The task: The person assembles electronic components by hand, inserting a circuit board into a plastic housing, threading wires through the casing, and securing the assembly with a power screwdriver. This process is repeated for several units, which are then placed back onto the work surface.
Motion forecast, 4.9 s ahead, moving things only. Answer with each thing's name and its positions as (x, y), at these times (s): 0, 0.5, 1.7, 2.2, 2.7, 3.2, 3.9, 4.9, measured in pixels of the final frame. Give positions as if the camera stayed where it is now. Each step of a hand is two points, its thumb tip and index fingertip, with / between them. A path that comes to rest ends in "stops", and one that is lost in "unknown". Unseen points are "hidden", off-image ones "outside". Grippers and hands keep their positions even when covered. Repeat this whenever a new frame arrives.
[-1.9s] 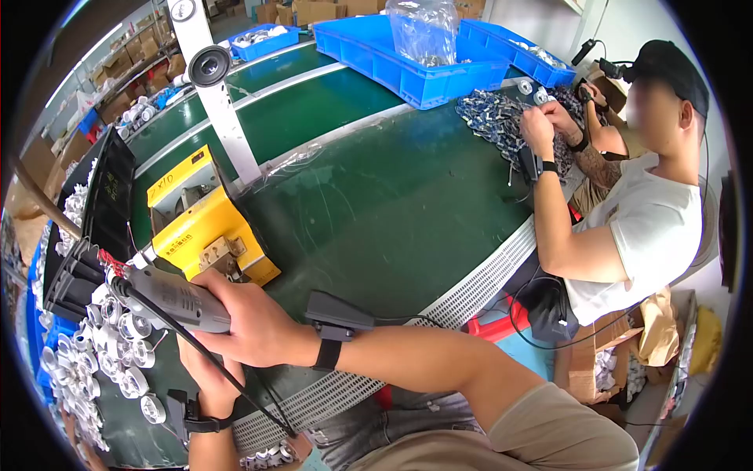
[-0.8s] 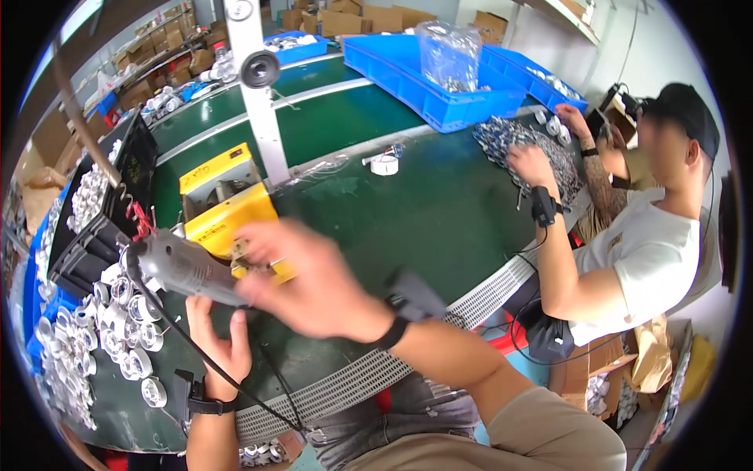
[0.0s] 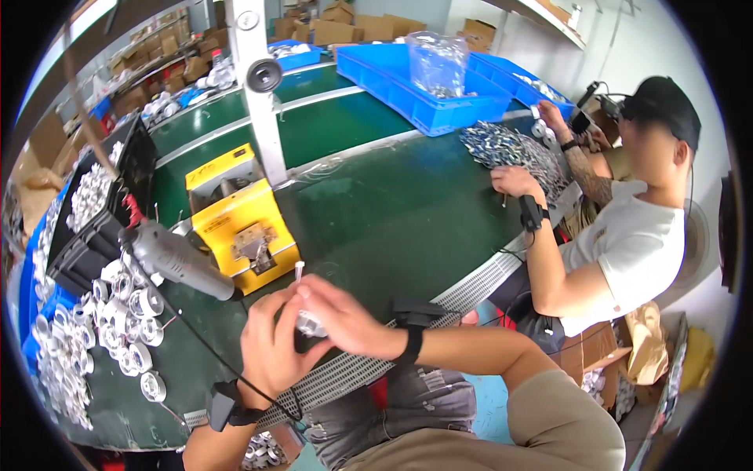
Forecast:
white round housing with wired circuit board: (311, 320) (301, 326) (296, 323) (304, 327) (300, 320) stops
left hand: (326, 339)/(301, 295) (317, 344)/(293, 306) (278, 300)/(308, 291) (288, 303)/(313, 294) (287, 311)/(297, 276) (290, 317)/(304, 278) (293, 314)/(303, 280) (285, 306)/(297, 271)
right hand: (301, 294)/(287, 295) (314, 306)/(301, 299) (337, 311)/(335, 316) (322, 317)/(328, 314) (325, 316)/(326, 299) (314, 321)/(314, 307) (313, 324)/(313, 309) (309, 316)/(307, 295)

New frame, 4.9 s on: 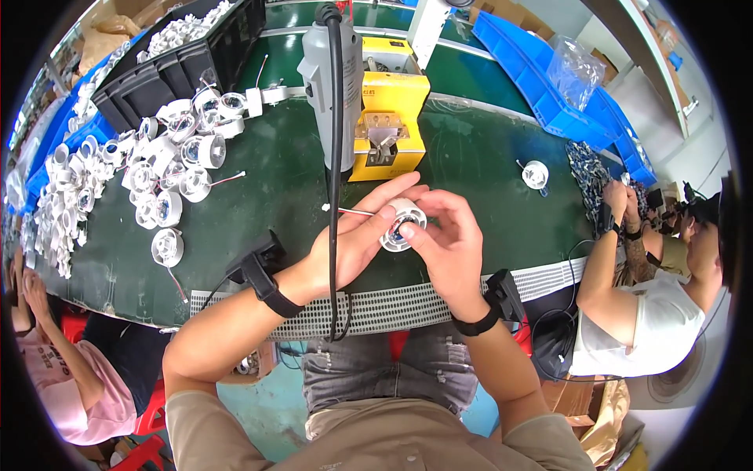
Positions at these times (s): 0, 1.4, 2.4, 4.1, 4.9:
grey power screwdriver: (333, 94) (462, 53) (469, 114) (302, 80) (302, 80)
white round housing with wired circuit board: (402, 225) (388, 217) (380, 211) (251, 124) (251, 124)
white round housing with wired circuit board: (535, 174) (535, 174) (535, 174) (424, 251) (391, 234)
left hand: (394, 205)/(413, 177) (379, 208)/(388, 195) (372, 200)/(382, 191) (408, 225)/(425, 222) (398, 244)/(415, 211)
right hand: (405, 229)/(414, 206) (428, 37)/(432, 42) (417, 111)/(422, 100) (407, 257)/(438, 233) (425, 244)/(417, 228)

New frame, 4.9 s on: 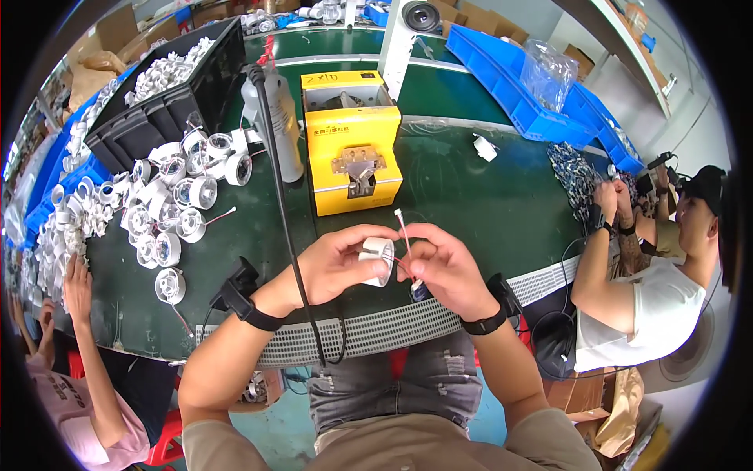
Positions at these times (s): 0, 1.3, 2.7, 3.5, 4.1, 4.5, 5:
grey power screwdriver: (278, 124) (278, 124) (451, 80) (438, 118) (422, 132) (412, 136) (409, 139)
white round housing with wired circuit board: (378, 261) (381, 252) (348, 243) (335, 232) stops
left hand: (384, 270)/(398, 237) (369, 235)/(395, 218) (367, 242)/(372, 226) (346, 222)/(353, 217) (348, 223)/(355, 212) stops
right hand: (410, 268)/(402, 253) (394, 256)/(387, 241) (401, 95)/(412, 79) (391, 127)/(397, 110) (373, 154)/(379, 131) (364, 158)/(370, 137) (363, 170)/(366, 145)

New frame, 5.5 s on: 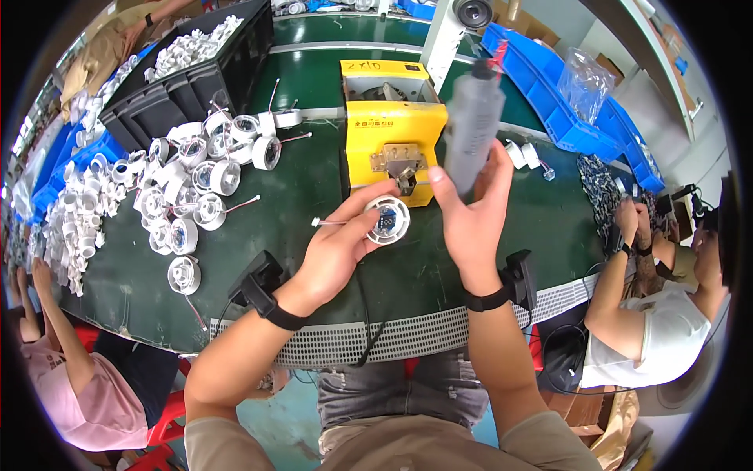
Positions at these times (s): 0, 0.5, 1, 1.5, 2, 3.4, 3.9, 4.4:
grey power screwdriver: (473, 127) (314, 122) stops
white round housing with wired circuit board: (386, 220) (367, 202) (377, 204) (310, 205) (243, 208) stops
white round housing with wired circuit board: (515, 155) (515, 155) (515, 155) (514, 157) (424, 271) (406, 264) stops
left hand: (371, 211)/(390, 188) (369, 231)/(363, 165) (378, 229)/(375, 166) (255, 161)/(211, 113) (408, 274)/(420, 237) (402, 263)/(421, 239) (398, 246)/(420, 233) (397, 239)/(423, 231)
right hand: (437, 169)/(474, 143) (374, 221)/(384, 192) (382, 222)/(394, 193) (510, 164)/(522, 156) (402, 288)/(430, 269) (426, 263)/(424, 253) (438, 271)/(431, 271) (422, 270)/(415, 274)

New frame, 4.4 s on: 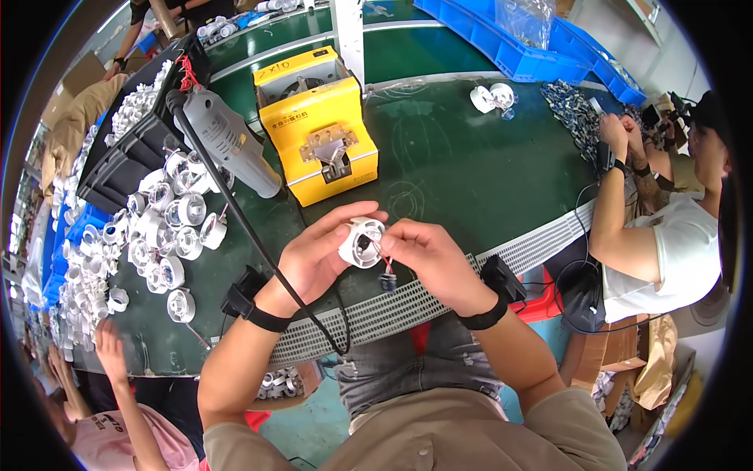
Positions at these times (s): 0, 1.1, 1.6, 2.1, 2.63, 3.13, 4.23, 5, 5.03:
grey power screwdriver: (229, 141) (229, 141) (229, 141) (333, 67) (367, 48) (369, 89) (355, 107) (387, 113) (381, 118)
white round housing with wired circuit board: (362, 243) (360, 237) (340, 229) (339, 228) (341, 226) (335, 222) (339, 221) (357, 211) (357, 211)
left hand: (343, 221)/(374, 205) (349, 241)/(369, 190) (346, 225)/(349, 199) (347, 218)/(355, 204) (348, 217)/(355, 204) (339, 211)/(347, 200) (344, 215)/(352, 198) (348, 208)/(356, 194) (354, 206)/(361, 192)
right hand: (382, 244)/(378, 249) (376, 246)/(372, 224) (346, 209)/(350, 178) (293, 133)/(325, 65) (329, 60)/(343, 48) (331, 102)/(340, 87) (323, 127)/(330, 109) (349, 130)/(348, 111) (355, 131)/(351, 113)

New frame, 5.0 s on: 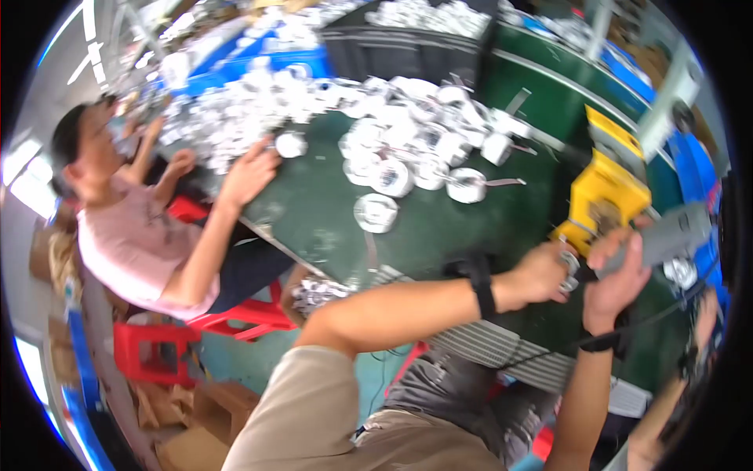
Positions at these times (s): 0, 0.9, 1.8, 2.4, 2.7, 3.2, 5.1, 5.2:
grey power screwdriver: (657, 241) (597, 172) stops
white round housing with wired circuit board: (567, 270) (497, 169) (477, 163) stops
white round housing with wired circuit board: (675, 270) (675, 270) (675, 270) (630, 245) (587, 269) (562, 272) (572, 288) (574, 288)
white round housing with wired circuit board: (686, 274) (686, 274) (643, 259) (628, 253) (615, 248) stops
white round housing with wired circuit board: hidden hidden (651, 243) (642, 254) (633, 264) stops
left hand: (563, 263)/(570, 256) (503, 194)/(485, 195) (524, 317)/(505, 306) (579, 288)/(588, 272) (573, 256)/(587, 248) (553, 255)/(567, 253) (568, 270)/(580, 260) (568, 266)/(581, 264)
right hand: (631, 228)/(630, 209) (639, 256)/(645, 254) (647, 245)/(650, 242) (616, 267)/(632, 260) (574, 307)/(594, 296) (609, 295)/(609, 276) (571, 280)/(567, 278) (571, 283)/(572, 274)

